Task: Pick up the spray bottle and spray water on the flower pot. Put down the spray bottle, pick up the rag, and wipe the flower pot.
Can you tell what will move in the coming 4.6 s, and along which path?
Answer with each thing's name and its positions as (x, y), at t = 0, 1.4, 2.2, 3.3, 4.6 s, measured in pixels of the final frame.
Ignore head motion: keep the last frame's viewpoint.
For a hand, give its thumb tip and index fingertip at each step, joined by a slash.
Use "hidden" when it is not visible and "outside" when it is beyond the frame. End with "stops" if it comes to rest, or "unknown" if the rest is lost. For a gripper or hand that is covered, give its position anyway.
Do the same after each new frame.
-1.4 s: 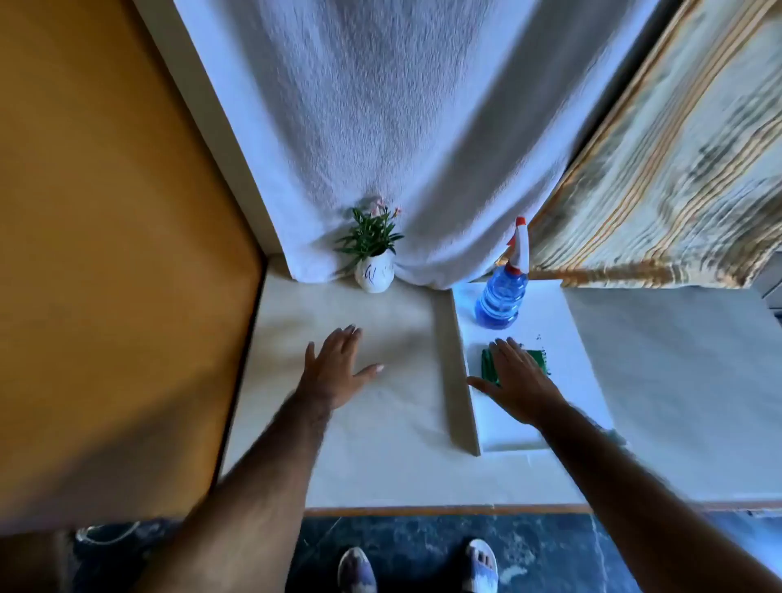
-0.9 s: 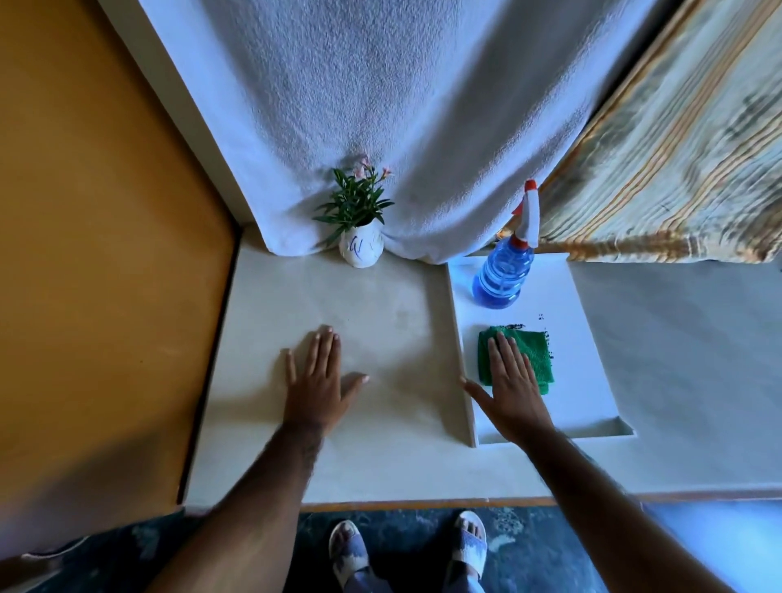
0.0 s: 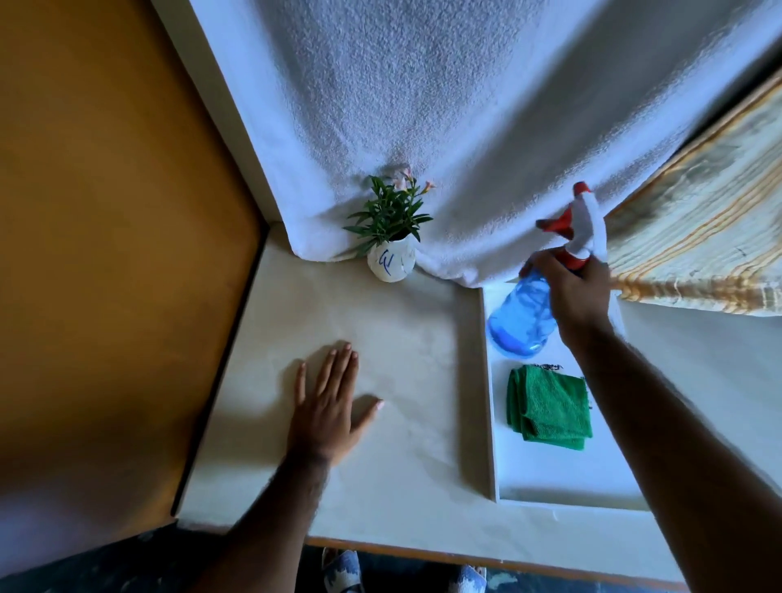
blue spray bottle: (541, 293) (438, 336) (555, 305) stops
green rag: (549, 406) (549, 406) (549, 406) (545, 401) (378, 285)
right hand: (534, 261)/(532, 245) (410, 286)/(415, 298) (552, 262)/(562, 265) (561, 433)/(539, 377) (377, 301)/(370, 300)

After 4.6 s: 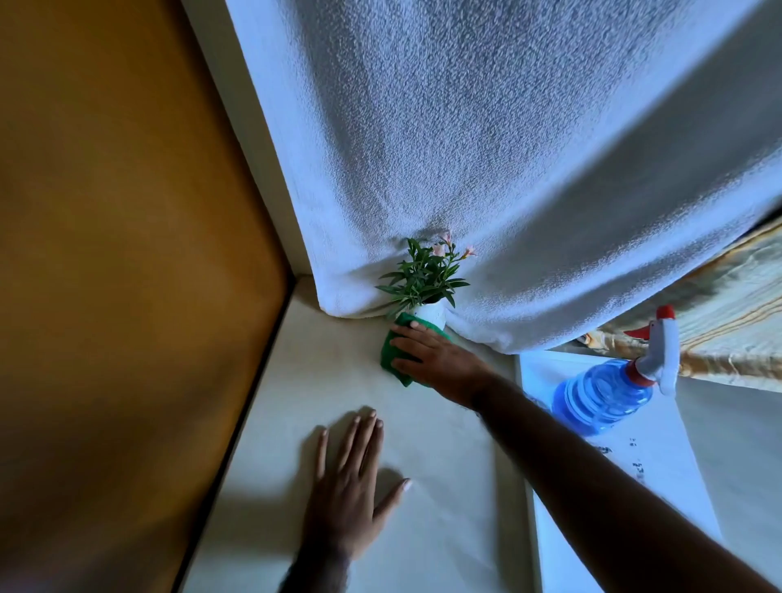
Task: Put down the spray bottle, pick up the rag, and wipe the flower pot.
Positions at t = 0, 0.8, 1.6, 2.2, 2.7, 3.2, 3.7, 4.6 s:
green rag: (409, 348) (407, 362) (405, 364) (420, 367) (420, 344) (417, 371) (423, 390) (609, 536)
right hand: (408, 365)/(399, 363) (404, 374)/(392, 374) (414, 373)/(390, 369) (427, 376)/(406, 374) (419, 356)/(401, 361) (438, 381)/(402, 367) (454, 396)/(410, 373) (576, 568)/(592, 489)

